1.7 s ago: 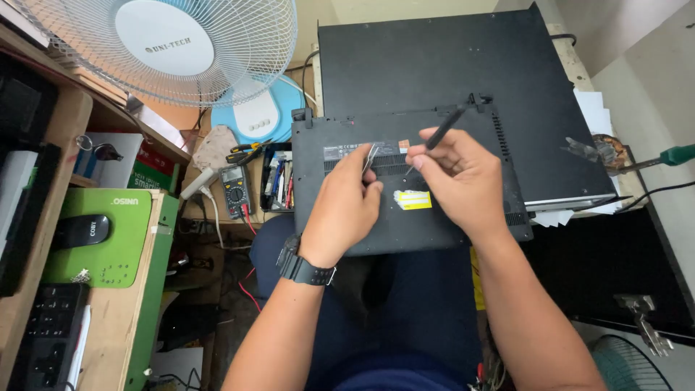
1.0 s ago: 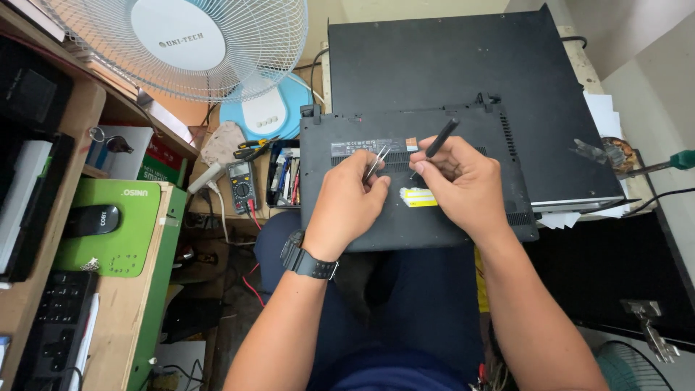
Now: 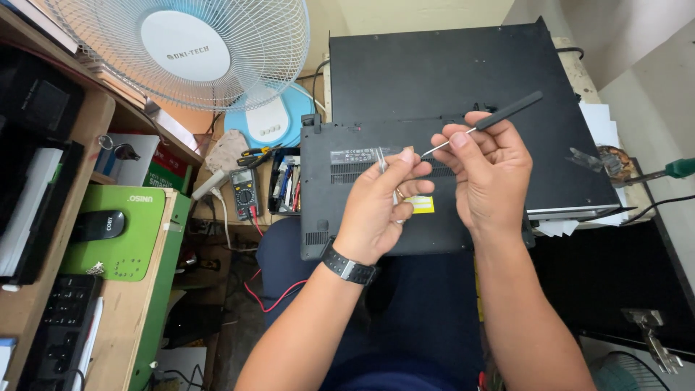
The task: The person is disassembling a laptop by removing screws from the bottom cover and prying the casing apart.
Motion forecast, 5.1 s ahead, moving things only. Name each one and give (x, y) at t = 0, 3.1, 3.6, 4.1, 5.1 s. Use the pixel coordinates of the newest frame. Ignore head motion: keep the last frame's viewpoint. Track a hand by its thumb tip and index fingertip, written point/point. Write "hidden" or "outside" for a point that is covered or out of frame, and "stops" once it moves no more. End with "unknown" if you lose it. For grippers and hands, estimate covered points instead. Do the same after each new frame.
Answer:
black precision screwdriver: (485, 123) hidden hidden hidden (366, 75)
metal tweezers: (383, 166) (107, 254) (108, 251) (113, 244) (297, 164)
left hand: (410, 153)/(416, 160) (113, 260)/(108, 276) (114, 259)/(109, 275) (131, 243)/(125, 261) (318, 156)/(311, 150)

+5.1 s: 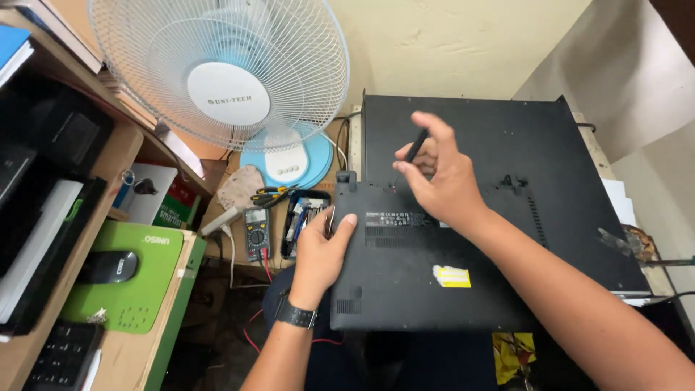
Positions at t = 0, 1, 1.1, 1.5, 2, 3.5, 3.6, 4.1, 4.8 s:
black precision screwdriver: (416, 147) (435, 163) (432, 165) (420, 172) (411, 166) stops
metal tweezers: (330, 220) (324, 240) (324, 240) (325, 238) (333, 222) (335, 217) (344, 215) (365, 212) (363, 212)
left hand: (355, 215)/(343, 206) (347, 235)/(343, 213) (347, 235)/(344, 214) (347, 232)/(345, 213) (353, 216)/(351, 208) (355, 220)/(334, 199) (355, 224)/(341, 198) (366, 218)/(365, 198) (364, 217)/(365, 200)
right hand: (404, 166)/(421, 115) (418, 176)/(453, 132) (414, 178)/(446, 136) (407, 181)/(427, 148) (400, 162)/(401, 145) (403, 169)/(405, 155) (402, 174)/(405, 156) (403, 177)/(402, 164) (403, 176)/(400, 158)

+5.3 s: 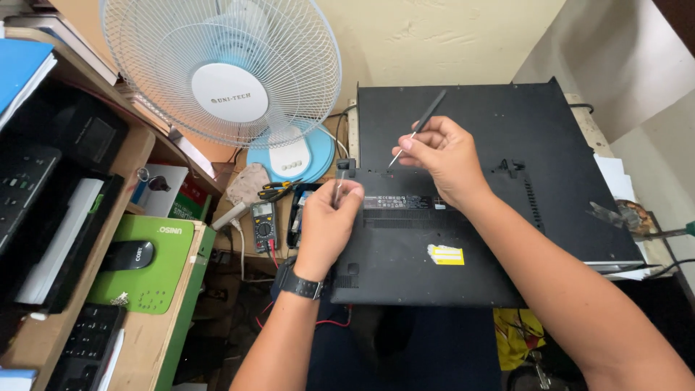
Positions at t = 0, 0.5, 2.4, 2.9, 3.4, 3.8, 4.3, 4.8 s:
black precision screwdriver: (420, 125) (421, 128) hidden (416, 141) (409, 146) (421, 128) (452, 138) (443, 143)
metal tweezers: (340, 189) (360, 170) (116, 265) (129, 270) (117, 271) (219, 213) (368, 186) (365, 190)
left hand: (356, 190)/(358, 186) (380, 169)/(381, 167) (120, 277)/(119, 274) (125, 282)/(119, 293) (115, 281)/(92, 292) (230, 210)/(223, 228) (368, 193)/(372, 188) (366, 194)/(368, 186)

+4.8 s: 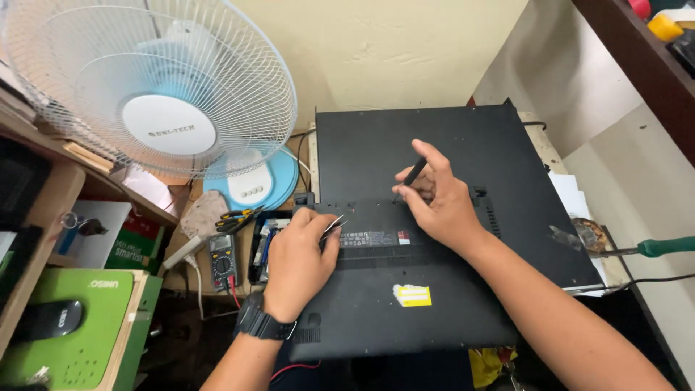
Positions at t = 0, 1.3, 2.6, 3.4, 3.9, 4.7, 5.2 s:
black precision screwdriver: (413, 175) (404, 178) (396, 178) (391, 182) (389, 181) (392, 176) (423, 155)
metal tweezers: (333, 226) (340, 239) (339, 236) (338, 234) (338, 233) (336, 229) (339, 207)
left hand: (334, 231)/(336, 222) (339, 240)/(343, 224) (341, 237)/(344, 224) (341, 235)/(343, 225) (339, 233)/(345, 227) (338, 232)/(342, 224) (351, 207)/(353, 209)
right hand: (405, 189)/(417, 141) (396, 192)/(410, 156) (388, 193)/(399, 152) (390, 174)/(387, 163) (383, 173)/(375, 162) (384, 195)/(378, 173) (400, 171)/(410, 157)

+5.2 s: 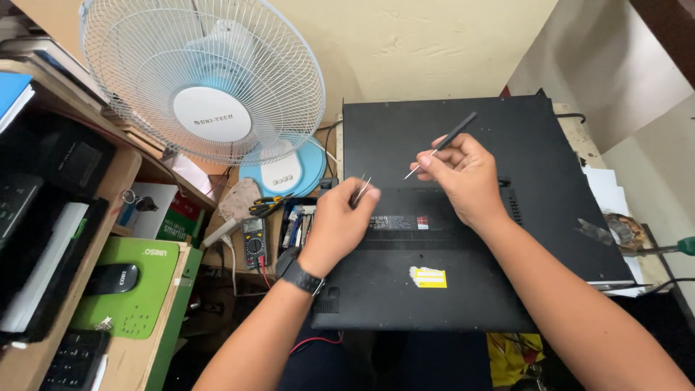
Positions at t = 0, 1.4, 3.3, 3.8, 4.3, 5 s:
black precision screwdriver: (444, 142) (449, 144) hidden hidden (417, 163) (557, 196)
metal tweezers: (361, 191) (299, 195) (128, 289) (119, 286) (124, 278) (306, 224)
left hand: (372, 191)/(375, 194) (319, 186)/(326, 192) (130, 300)/(134, 292) (125, 297)/(128, 288) (135, 279)/(132, 281) (323, 217)/(315, 213)

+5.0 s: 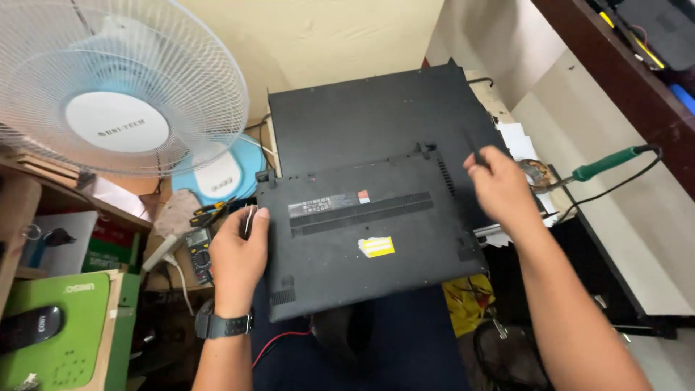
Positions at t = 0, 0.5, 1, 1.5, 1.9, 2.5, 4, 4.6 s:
black laptop: (367, 231) (369, 236) (368, 241) (359, 243) (369, 236) (374, 238) (367, 245) (374, 240)
black precision screwdriver: (476, 152) (501, 174) (509, 190) (501, 191) (502, 182) (510, 155) (410, 140) (379, 139)
metal tweezers: (249, 222) (240, 238) (237, 254) (228, 252) (237, 251) (241, 247) (241, 245) (246, 231)
left hand: (265, 211)/(256, 209) (260, 231)/(254, 214) (257, 245)/(248, 226) (252, 245)/(237, 229) (258, 241)/(246, 224) (261, 238)/(253, 219) (260, 235)/(254, 221) (267, 224)/(269, 220)
right hand: (467, 167)/(463, 163) (486, 183)/(475, 175) (490, 195)/(483, 185) (484, 195)/(476, 186) (487, 190)/(479, 182) (495, 168)/(495, 149) (403, 146)/(409, 136) (376, 148)/(370, 117)

